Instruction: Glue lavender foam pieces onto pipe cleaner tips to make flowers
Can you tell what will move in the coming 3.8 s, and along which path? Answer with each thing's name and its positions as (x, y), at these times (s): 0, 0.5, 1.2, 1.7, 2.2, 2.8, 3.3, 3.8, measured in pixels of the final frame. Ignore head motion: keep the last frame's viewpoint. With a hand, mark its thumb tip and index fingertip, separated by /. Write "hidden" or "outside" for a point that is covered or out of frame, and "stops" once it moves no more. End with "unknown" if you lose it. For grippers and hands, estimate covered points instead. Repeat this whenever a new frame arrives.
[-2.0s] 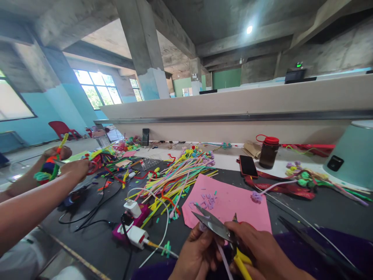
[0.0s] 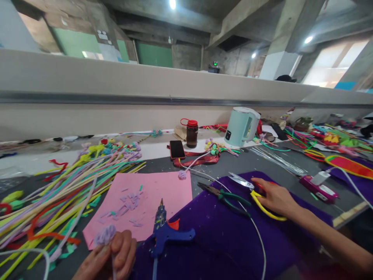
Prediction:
scissors with yellow and red handles: (255, 191) (251, 189) (245, 192) stops
lavender flower on pipe cleaner stem: hidden hidden (137, 268) (140, 264) (143, 260) (136, 260) (134, 268) (134, 269)
right hand: (256, 194)/(252, 181) (257, 191)/(249, 181) (167, 244)/(150, 229) (146, 258)/(132, 249) (151, 249)/(136, 250) (148, 245)/(136, 230) (143, 247)/(133, 244) (144, 244)/(134, 239)

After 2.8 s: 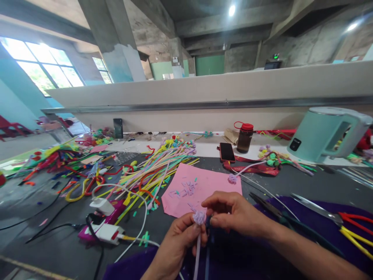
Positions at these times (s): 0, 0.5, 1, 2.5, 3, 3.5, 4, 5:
lavender flower on pipe cleaner stem: (199, 232) (200, 237) (200, 238) (199, 240) (198, 242) (197, 243) (198, 243) (201, 233)
left hand: (201, 223)/(205, 230) (204, 228)/(208, 238) (204, 229)/(208, 241) (206, 224)/(209, 237) (205, 225)/(208, 237) (207, 227)/(209, 240) (206, 228)/(208, 240) (202, 231)/(199, 222)
right hand: (211, 225)/(202, 208) (208, 225)/(199, 218) (209, 222)/(200, 214) (208, 228)/(200, 219) (207, 228)/(202, 223) (207, 229)/(203, 225) (208, 229)/(204, 224) (196, 233)/(197, 248)

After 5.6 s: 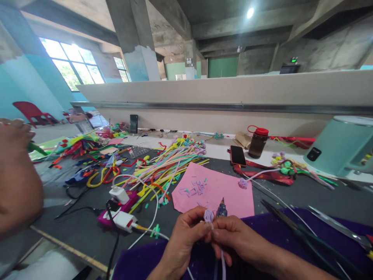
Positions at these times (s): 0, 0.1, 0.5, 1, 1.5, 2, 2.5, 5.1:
lavender flower on pipe cleaner stem: (214, 233) (214, 234) (213, 234) (212, 233) (214, 235) (210, 231) (211, 228) (201, 226)
left hand: (214, 223)/(214, 223) (215, 224)/(214, 224) (213, 222)/(215, 228) (215, 224)/(213, 233) (217, 229)/(214, 235) (211, 223)/(210, 230) (208, 221)/(209, 224) (201, 205)/(203, 209)
right hand: (210, 231)/(208, 243) (211, 232)/(208, 244) (212, 228)/(211, 244) (219, 221)/(218, 219) (221, 220)/(219, 223) (217, 221)/(215, 225) (211, 232)/(212, 244) unknown

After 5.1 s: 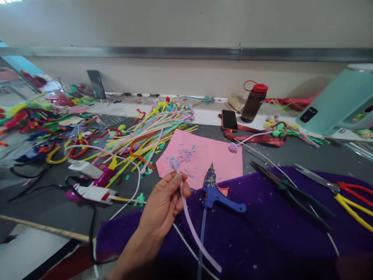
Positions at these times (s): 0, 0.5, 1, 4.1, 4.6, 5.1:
lavender flower on pipe cleaner stem: (183, 196) (182, 197) (178, 198) (184, 188) stops
blue hot glue gun: (214, 193) (214, 193) (214, 193) (223, 186) hidden hidden
left hand: (183, 175)/(186, 179) (182, 175)/(186, 179) (179, 176)/(183, 179) (187, 179)/(185, 188) stops

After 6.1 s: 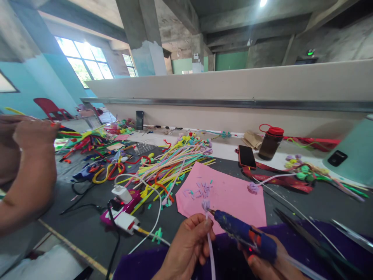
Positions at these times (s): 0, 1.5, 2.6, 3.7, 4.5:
lavender flower on pipe cleaner stem: (208, 228) (189, 228) (179, 223) (183, 223) (198, 235)
blue hot glue gun: (245, 235) hidden (222, 225) (222, 225) hidden
small lavender foam piece: hidden hidden hidden (196, 198) (203, 214)
left hand: (211, 218)/(209, 229) (193, 209)/(193, 212) (181, 207)/(183, 209) (186, 209)/(186, 212) (202, 214)/(200, 222)
right hand: (250, 259)/(243, 257) (209, 205)/(213, 207) (207, 187)/(204, 188) (201, 203)/(203, 206) (211, 218)/(206, 216)

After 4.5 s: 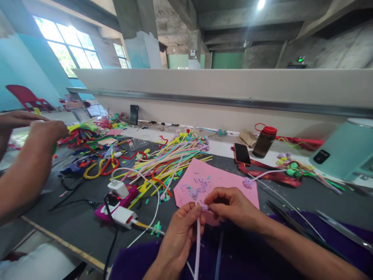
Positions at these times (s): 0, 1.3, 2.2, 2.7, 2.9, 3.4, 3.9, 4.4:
lavender flower on pipe cleaner stem: (199, 226) (204, 225) (202, 226) (201, 227) (202, 228) (200, 227) (206, 239) (205, 243)
small lavender foam piece: (203, 206) (208, 216) (207, 211) (209, 214) (210, 217) (208, 212) (219, 212) hidden
left hand: (202, 206)/(201, 213) (208, 211)/(207, 216) (207, 211)/(207, 220) (206, 210)/(205, 219) (208, 211)/(207, 221) (206, 209)/(203, 222) (215, 225)/(215, 235) (216, 230)/(214, 238)
right hand: (212, 209)/(206, 208) (210, 219)/(210, 219) (212, 215)/(211, 218) (213, 215)/(213, 218) (213, 217)/(212, 219) (213, 212)/(211, 216) (224, 207)/(221, 213) (222, 217)/(219, 221)

